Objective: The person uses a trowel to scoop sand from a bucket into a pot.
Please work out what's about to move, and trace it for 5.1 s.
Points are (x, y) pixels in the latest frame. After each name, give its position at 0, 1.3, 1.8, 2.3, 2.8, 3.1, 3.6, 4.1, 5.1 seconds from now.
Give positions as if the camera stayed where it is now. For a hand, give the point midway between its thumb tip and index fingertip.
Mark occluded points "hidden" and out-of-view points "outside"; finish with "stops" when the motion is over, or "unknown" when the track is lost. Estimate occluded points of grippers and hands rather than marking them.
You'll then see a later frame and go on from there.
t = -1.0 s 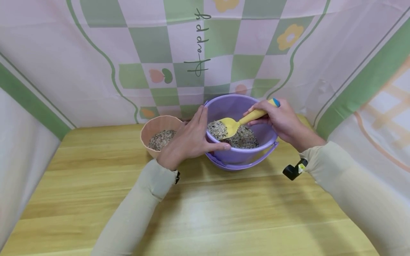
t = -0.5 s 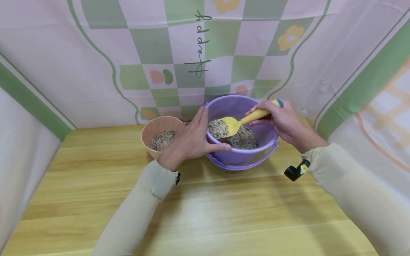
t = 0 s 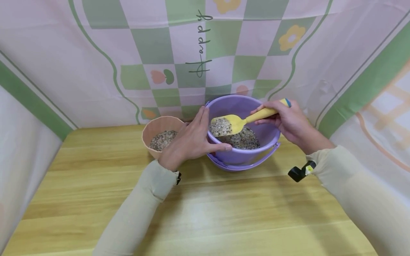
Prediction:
yellow plastic trowel: (249, 119) (259, 114) (263, 111) (256, 109) (243, 110) (234, 110) (216, 110) (206, 111) (196, 113)
left hand: (227, 124) (228, 124) (226, 125) (217, 129) (198, 131) (188, 132) (179, 132) (173, 133) (170, 133)
right hand: (268, 107) (284, 101) (287, 97) (281, 94) (266, 95) (257, 95) (238, 93) (225, 94) (211, 97)

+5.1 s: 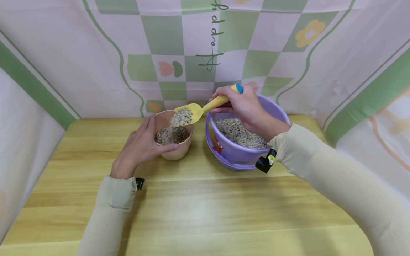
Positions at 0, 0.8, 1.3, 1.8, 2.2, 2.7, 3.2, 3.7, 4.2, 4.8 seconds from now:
yellow plastic trowel: (206, 109) (202, 110) (202, 109) (207, 105) (224, 92) (251, 88) (262, 96) (267, 103) (270, 110) (273, 116)
left hand: (176, 128) (175, 128) (175, 128) (176, 128) (176, 127) (177, 128) (184, 120) (202, 114) (214, 112) (232, 115)
right hand: (222, 93) (215, 97) (216, 98) (222, 92) (243, 76) (272, 75) (284, 83) (288, 91) (287, 98) (287, 106)

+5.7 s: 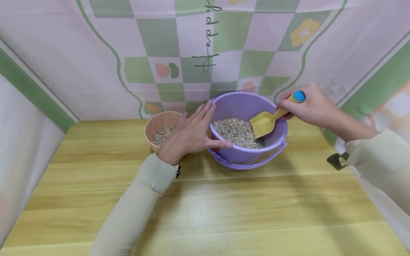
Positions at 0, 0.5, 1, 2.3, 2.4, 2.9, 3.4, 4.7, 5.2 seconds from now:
yellow plastic trowel: (276, 116) (277, 117) (274, 117) (265, 120) (265, 120) (257, 122) (256, 121) (251, 122) (249, 121)
right hand: (285, 105) (284, 105) (283, 107) (273, 111) (273, 111) (267, 111) (267, 109) (263, 108) (263, 107)

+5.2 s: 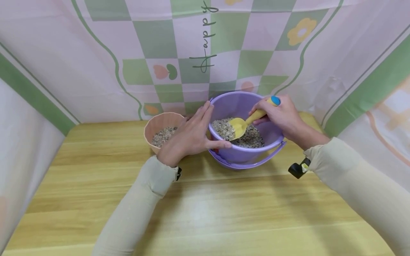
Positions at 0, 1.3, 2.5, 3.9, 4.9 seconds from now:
yellow plastic trowel: (248, 121) (247, 120) (249, 118) (263, 110) (268, 108)
right hand: (261, 107) (262, 105) (266, 104) (287, 95) (293, 92)

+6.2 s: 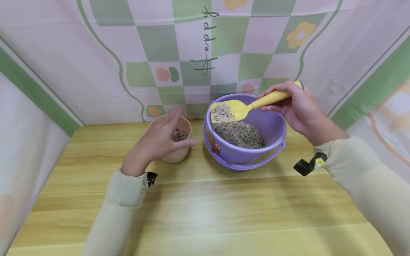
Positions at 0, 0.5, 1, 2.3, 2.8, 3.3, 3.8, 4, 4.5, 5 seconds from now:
yellow plastic trowel: (253, 105) (239, 106) (223, 106) (197, 109) (195, 110) (196, 111) (198, 112) (200, 111) (208, 106) (232, 99)
left hand: (197, 125) (182, 128) (176, 132) (172, 132) stops
right hand: (278, 90) (262, 88) (244, 90) (211, 93) (206, 97) (207, 98) (210, 98) (213, 97) (222, 93) (248, 84)

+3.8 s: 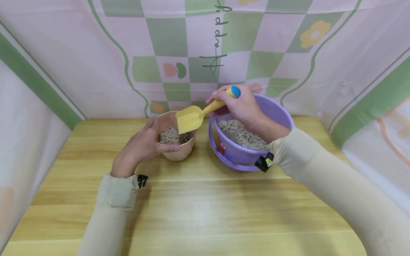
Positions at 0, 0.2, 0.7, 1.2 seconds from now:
yellow plastic trowel: (206, 111) (208, 110) (217, 105) (242, 98)
right hand: (220, 96) (222, 95) (232, 92) (260, 83)

